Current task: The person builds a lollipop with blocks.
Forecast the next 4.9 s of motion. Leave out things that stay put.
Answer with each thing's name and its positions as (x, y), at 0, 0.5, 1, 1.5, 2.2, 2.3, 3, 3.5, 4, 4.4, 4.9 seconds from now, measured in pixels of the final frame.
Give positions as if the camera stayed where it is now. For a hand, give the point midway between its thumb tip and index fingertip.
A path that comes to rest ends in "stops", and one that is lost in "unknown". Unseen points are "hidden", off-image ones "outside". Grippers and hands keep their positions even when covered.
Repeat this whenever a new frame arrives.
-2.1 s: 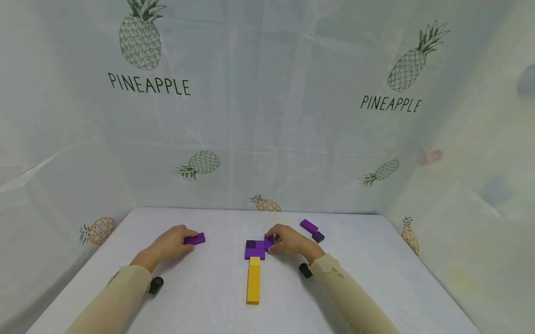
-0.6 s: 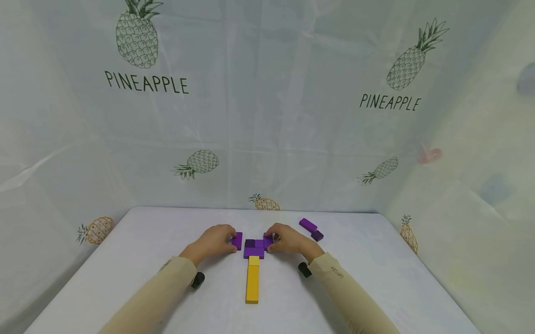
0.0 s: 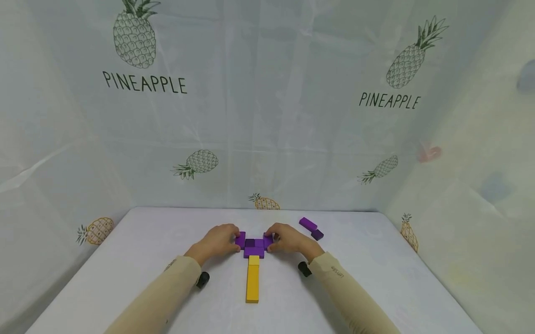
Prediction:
small purple cube: hidden hidden hidden (295, 242) (296, 238) (296, 238) (294, 239) (292, 238) (281, 232) (263, 232) (253, 233)
right hand: (267, 246) (266, 246) (266, 246) (283, 235) (294, 243) (293, 243) (293, 243) (290, 242) (279, 235) (261, 235) (250, 236)

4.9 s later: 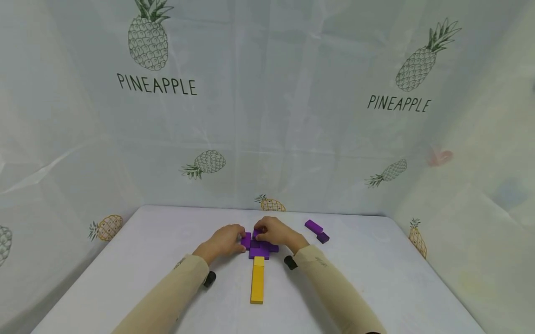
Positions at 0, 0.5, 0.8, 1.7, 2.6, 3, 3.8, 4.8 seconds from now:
right hand: (255, 236) (253, 239) (253, 239) (274, 237) (314, 240) (322, 242) (320, 245) (312, 242)

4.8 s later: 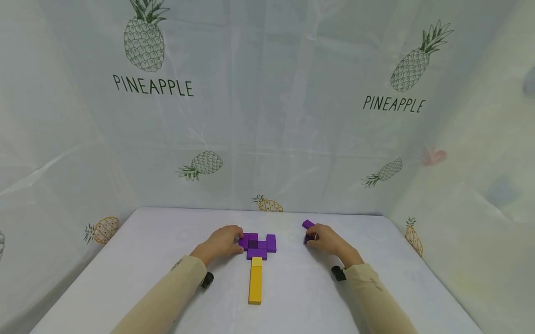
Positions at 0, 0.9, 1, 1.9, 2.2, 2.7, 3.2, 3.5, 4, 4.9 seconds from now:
dark purple cube: (310, 238) (278, 231) (274, 231) (263, 235) stops
right hand: (309, 242) (276, 235) (272, 234) (259, 238) (260, 238) (260, 238) (259, 239) (260, 240) (269, 244) (270, 246)

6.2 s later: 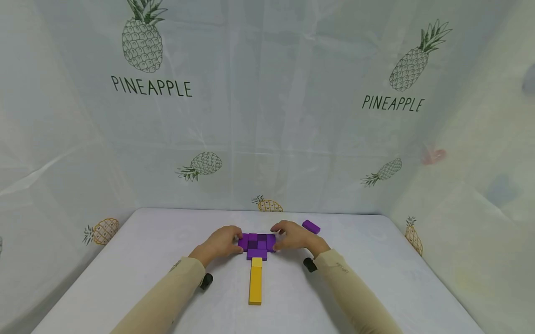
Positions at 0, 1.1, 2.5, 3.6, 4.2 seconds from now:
purple rectangular block: (311, 226) (309, 225) (278, 227) (258, 231) (257, 232)
right hand: (273, 243) (308, 229) (279, 229) (258, 232) (258, 232)

